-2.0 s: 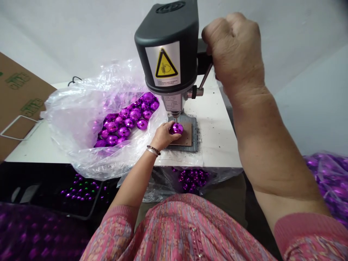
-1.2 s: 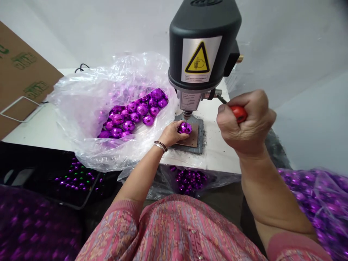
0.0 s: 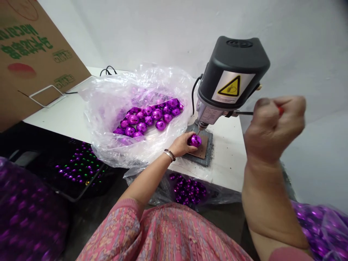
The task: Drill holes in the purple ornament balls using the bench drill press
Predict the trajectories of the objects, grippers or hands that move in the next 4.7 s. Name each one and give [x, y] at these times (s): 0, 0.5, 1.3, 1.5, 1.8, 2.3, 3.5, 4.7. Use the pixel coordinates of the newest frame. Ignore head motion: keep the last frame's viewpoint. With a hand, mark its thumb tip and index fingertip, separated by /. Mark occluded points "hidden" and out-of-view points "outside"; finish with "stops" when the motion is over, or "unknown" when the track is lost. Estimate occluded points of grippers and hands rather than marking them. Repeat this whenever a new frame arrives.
drill press feed lever with red knob: [272, 111] [273, 108] [264, 93] [262, 90] [260, 91] [263, 90] [243, 142] [275, 108]
purple ornament ball: [196, 141] [191, 206] hidden hidden hidden hidden hidden hidden
purple ornament ball: [160, 125] [161, 126] [187, 138] [189, 137] [191, 137] [196, 139] [196, 139] hidden
left hand: [195, 150]/[197, 135] [164, 123]/[161, 122] [192, 140]/[189, 133] [194, 139]/[191, 133] [195, 142]/[191, 131] [198, 146]/[198, 134] [197, 146]/[196, 132] [163, 123]/[160, 114]
right hand: [262, 107]/[260, 114] [264, 96]/[265, 105] unknown

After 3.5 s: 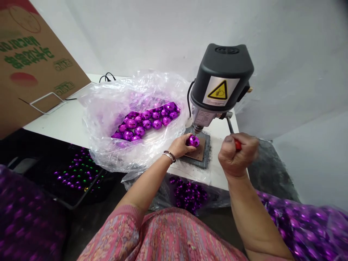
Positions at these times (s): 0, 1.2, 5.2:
drill press feed lever with red knob: [236, 143] [263, 110] hidden
left hand: [195, 148]/[194, 135] [161, 126]/[157, 117] [190, 140]/[188, 139]
right hand: [228, 139]/[230, 137] [249, 103]/[251, 109] unknown

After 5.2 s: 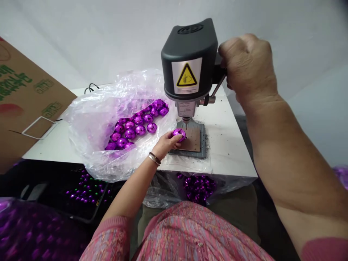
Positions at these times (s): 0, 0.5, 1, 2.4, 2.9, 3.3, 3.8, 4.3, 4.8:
drill press feed lever with red knob: hidden [226, 75] [228, 76] [219, 134] [242, 77] [243, 81] [244, 79] [233, 76] [225, 74]
purple ornament ball: [179, 135] [185, 133] [187, 135] [185, 136] [183, 152] [195, 206] hidden hidden hidden
purple ornament ball: [152, 128] [152, 128] [152, 128] [152, 128] [152, 128] [152, 129] [149, 123] [177, 134] [180, 134]
left hand: [182, 135]/[181, 134] [188, 137]/[184, 131] [192, 141]/[187, 130] [191, 141]/[188, 131] [182, 160]/[189, 142] [150, 128]/[149, 124] [153, 125]/[147, 119] [181, 136]/[178, 129] [186, 136]/[181, 133]

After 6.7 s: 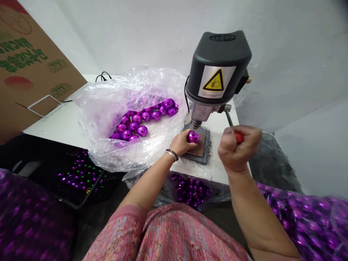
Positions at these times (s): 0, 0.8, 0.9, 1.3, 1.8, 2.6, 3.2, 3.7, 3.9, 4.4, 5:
drill press feed lever with red knob: [238, 136] [262, 95] [263, 94] [262, 95] [248, 82] [248, 84] [248, 85] [252, 115] [244, 126] [235, 136] [240, 132]
purple ornament ball: [142, 131] [142, 132] [143, 132] [149, 128] [179, 138] [191, 136] stops
left hand: [196, 144]/[194, 133] [142, 125]/[141, 123] [142, 126]/[139, 123] [153, 131]/[151, 121] [183, 138]/[176, 133] [190, 143]/[191, 129] [195, 143]/[190, 129] [195, 144]/[190, 129] [195, 143]/[190, 129] [196, 144]/[191, 130] [196, 144]/[193, 132]
right hand: [230, 126]/[231, 128] [245, 85]/[246, 90] [244, 86]/[246, 91] [245, 89]/[249, 94] [254, 53]/[250, 71] [255, 54]/[254, 69] [255, 54]/[257, 71] [237, 108]/[245, 112] [231, 122]/[236, 123] [225, 131]/[228, 129] [231, 124]/[233, 126]

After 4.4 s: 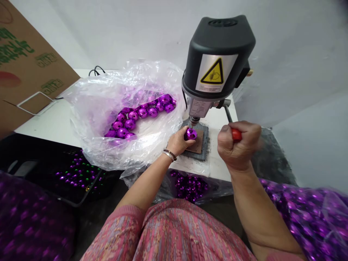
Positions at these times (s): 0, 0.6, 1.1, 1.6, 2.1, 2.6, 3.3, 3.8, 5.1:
drill press feed lever with red knob: [235, 133] [240, 130] [268, 88] [265, 93] [264, 93] [258, 86] [250, 77] [249, 78] [235, 134]
purple ornament ball: [191, 135] [191, 135] [189, 185] hidden hidden hidden hidden hidden hidden
purple ornament ball: [130, 136] [130, 136] [130, 136] [135, 136] [158, 132] [175, 135] [185, 132] [190, 133] [191, 135]
left hand: [194, 141]/[190, 127] [194, 141]/[191, 129] [181, 171]/[187, 150] [139, 141]/[135, 134] [150, 124]/[161, 129] [174, 131]/[174, 127] [190, 133]/[187, 131] [193, 140]/[189, 128] [194, 141]/[192, 131]
right hand: [224, 128]/[227, 126] [231, 121]/[232, 123] [248, 80]/[252, 88] [245, 84]/[250, 89] [243, 83]/[252, 90] unknown

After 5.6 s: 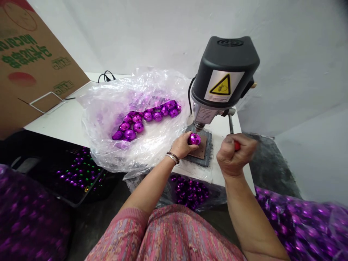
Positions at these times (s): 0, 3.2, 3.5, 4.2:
drill press feed lever with red knob: [235, 145] hidden [256, 85] [254, 90]
purple ornament ball: [130, 135] [146, 128] [175, 138] [191, 138]
left hand: [198, 146]/[196, 134] [149, 133]/[147, 123] [172, 134]/[173, 127] [194, 143]/[191, 133]

